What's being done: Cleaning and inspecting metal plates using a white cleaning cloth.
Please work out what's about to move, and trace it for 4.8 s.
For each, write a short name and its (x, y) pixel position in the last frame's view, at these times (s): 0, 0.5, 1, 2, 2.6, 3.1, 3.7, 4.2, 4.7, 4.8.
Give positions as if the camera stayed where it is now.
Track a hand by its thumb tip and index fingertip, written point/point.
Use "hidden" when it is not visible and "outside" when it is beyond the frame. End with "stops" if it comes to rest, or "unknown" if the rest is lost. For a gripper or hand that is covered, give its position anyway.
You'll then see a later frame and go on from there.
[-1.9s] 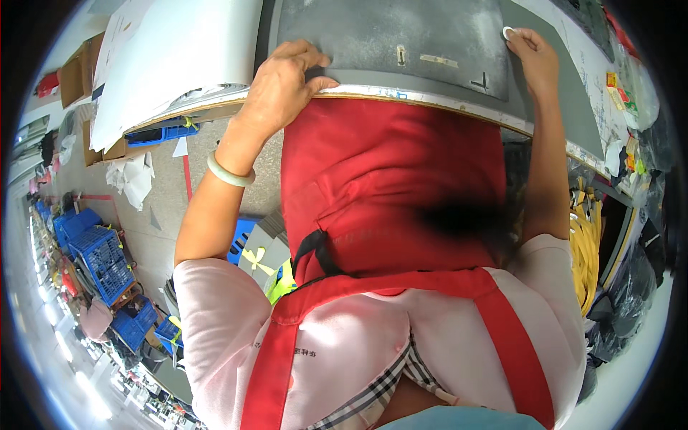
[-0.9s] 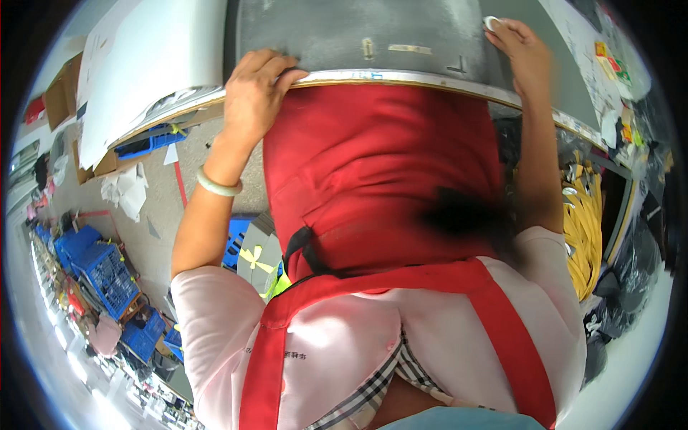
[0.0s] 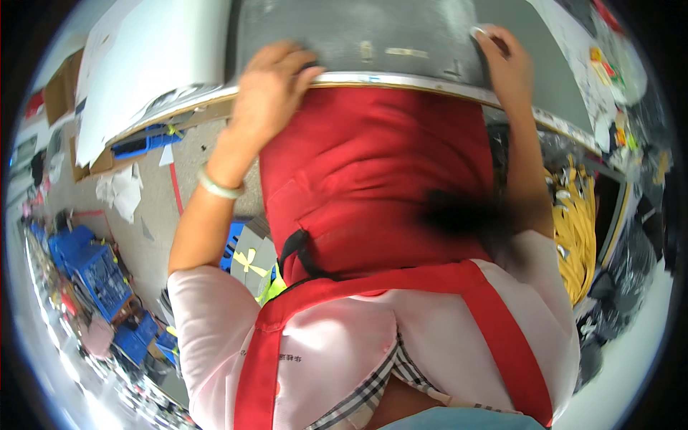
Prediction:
small round white chalk: (477, 32) (460, 65) (455, 73) outside outside outside outside outside (290, 49) (297, 53)
left hand: (321, 68)/(315, 57) (401, 32)/(401, 23) (404, 29)/(405, 11) (402, 32)/(405, 13) (404, 34)/(404, 15) (411, 33)/(410, 14) (423, 33)/(419, 10) (415, 33)/(408, 16) (419, 34)/(416, 13) (422, 36)/(417, 16)
right hand: (479, 37)/(481, 36) (466, 67)/(467, 64) (460, 73)/(461, 66) outside outside outside outside outside (285, 37)/(293, 37) (286, 48)/(296, 47)

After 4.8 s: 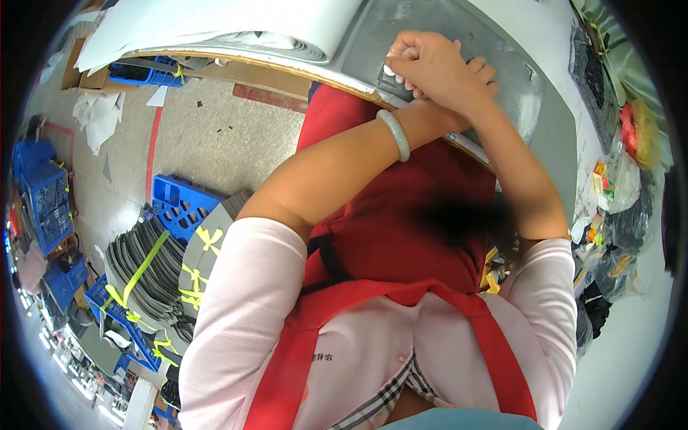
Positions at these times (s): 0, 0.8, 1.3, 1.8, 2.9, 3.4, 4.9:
gray slotted template plate: (454, 54) (454, 54) (454, 54) (462, 68) (515, 83) (513, 91) (547, 63)
small round white chalk: (388, 70) (380, 75) (538, 103) (539, 100) (603, 116) (602, 117) (600, 128)
gray fabric sheet with white backing: (557, 129) (557, 129) (557, 129) (557, 129) (483, 126) (483, 133) (451, 86)
left hand: (488, 108)/(491, 89) (485, 102)/(491, 83) (485, 101)/(490, 84) (488, 116)/(499, 107) (426, 109)/(430, 96) (427, 103)/(422, 101) (482, 10)/(485, 2)
right hand: (383, 61)/(389, 64) (384, 72)/(390, 70) (533, 97)/(535, 99) (541, 104)/(538, 99) (606, 119)/(602, 108) (608, 126)/(602, 106) (597, 135)/(589, 115)

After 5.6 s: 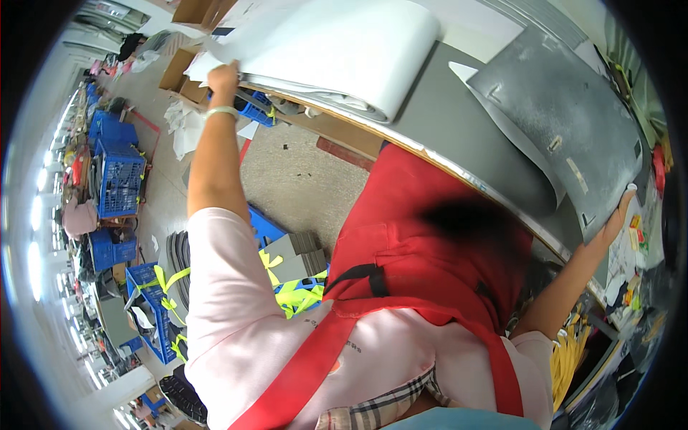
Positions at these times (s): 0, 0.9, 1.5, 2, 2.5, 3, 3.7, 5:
gray slotted template plate: (570, 120) (580, 135) (508, 137) (499, 141) (494, 142) stops
small round white chalk: (631, 187) (646, 197) (589, 160) (572, 171) (571, 168) (569, 168) (568, 169) (538, 211)
gray fabric sheet with white backing: (328, 48) (367, 55) stops
gray fabric sheet with white backing: (473, 140) (487, 149) (601, 243) stops
left hand: (250, 56)/(250, 72) (559, 234)/(565, 208) (512, 244)/(520, 239) (450, 161)/(455, 145) (447, 158)/(451, 144) (447, 157)/(448, 146) (446, 156)/(447, 146) (515, 160)/(523, 148)
right hand: (632, 195)/(620, 178) (643, 199)/(635, 182) (593, 170)/(587, 163) (571, 169)/(572, 170) (572, 169)/(573, 168) (572, 170)/(570, 172) (569, 172)/(568, 175) (540, 213)/(542, 212)

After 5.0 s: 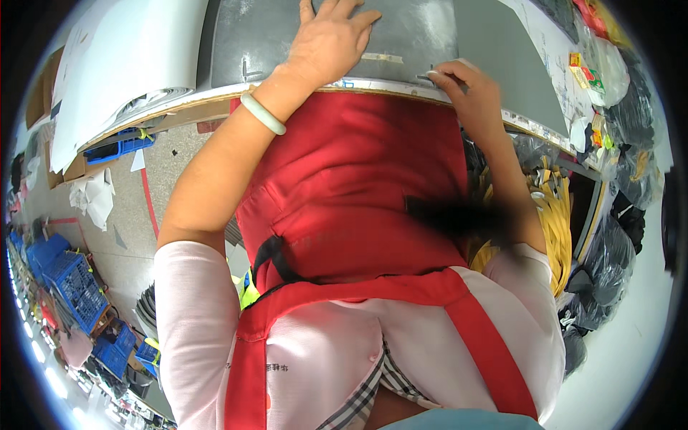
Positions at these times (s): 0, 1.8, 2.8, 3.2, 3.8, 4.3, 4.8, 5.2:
small round white chalk: (431, 73) outside outside outside (264, 58) (262, 56) (219, 79) (452, 2)
left hand: (368, 31)/(372, 13) (369, 34)/(377, 16) (379, 35)/(380, 13) (379, 34)/(377, 16) (386, 42)/(385, 17) (388, 35)/(386, 13) (297, 29)/(293, 15) (375, 29)/(375, 14)
right hand: (436, 75)/(437, 72) outside outside outside (254, 51)/(265, 50) (264, 57)/(270, 52) (219, 76)/(225, 69) (449, 2)/(456, 6)

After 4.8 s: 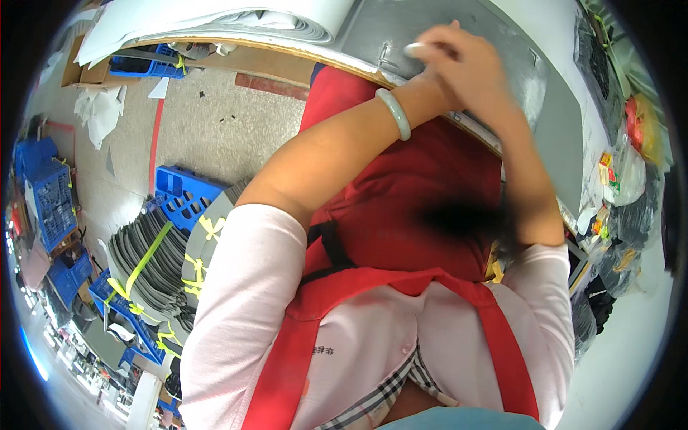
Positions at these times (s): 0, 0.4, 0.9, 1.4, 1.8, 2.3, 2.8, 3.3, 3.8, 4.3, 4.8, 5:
gray slotted template plate: (451, 48) (451, 48) (489, 68) (542, 85) (537, 86) (559, 88) (602, 91) (555, 90) (490, 74) (493, 78) (488, 78) (486, 79)
small round white chalk: (414, 49) (566, 116) (572, 110) (613, 134) (605, 136) (623, 149) (646, 200) (621, 167) (570, 128) (564, 136) stops
gray fabric sheet with white backing: (562, 124) (562, 124) (562, 124) (527, 131) (521, 129) (480, 92) outside outside stops
left hand: (460, 54)/(466, 42) (517, 102)/(521, 91) (516, 96)/(524, 85) (479, 114)/(489, 106) (479, 115)/(491, 110) (557, 160)/(565, 154) unknown
right hand: (420, 49)/(422, 46) (565, 115)/(566, 119) (574, 114)/(569, 110) (609, 136)/(605, 131) (604, 142)/(595, 127) (621, 158)/(611, 135) (642, 197)/(635, 168) (616, 166)/(605, 147) (572, 128)/(570, 127) (565, 137)/(564, 134) stops

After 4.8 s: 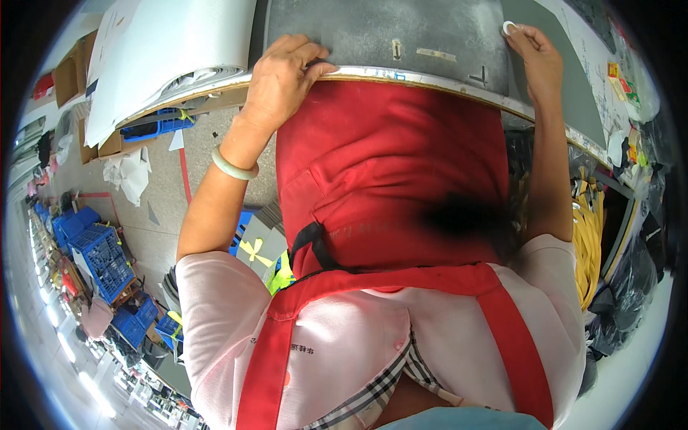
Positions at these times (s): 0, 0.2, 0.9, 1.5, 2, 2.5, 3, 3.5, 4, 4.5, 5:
small round white chalk: (509, 28) (507, 26) (501, 27) (504, 47) (482, 72) (496, 66) (487, 22) outside outside outside outside
left hand: (331, 68)/(320, 56) (331, 68)/(320, 56) (329, 67)/(318, 56) (435, 39)/(433, 34) (427, 34)/(429, 15) (428, 33)/(428, 14) (424, 33)/(430, 16) (425, 39)/(430, 21) (424, 37)/(430, 20) (432, 41)/(436, 23) (433, 43)/(436, 19)
right hand: (513, 30)/(510, 27) (512, 28)/(508, 25) (506, 29)/(504, 33) (506, 49)/(502, 46) (486, 75)/(487, 72) (488, 70)/(492, 68) (489, 24)/(488, 23) outside outside outside outside

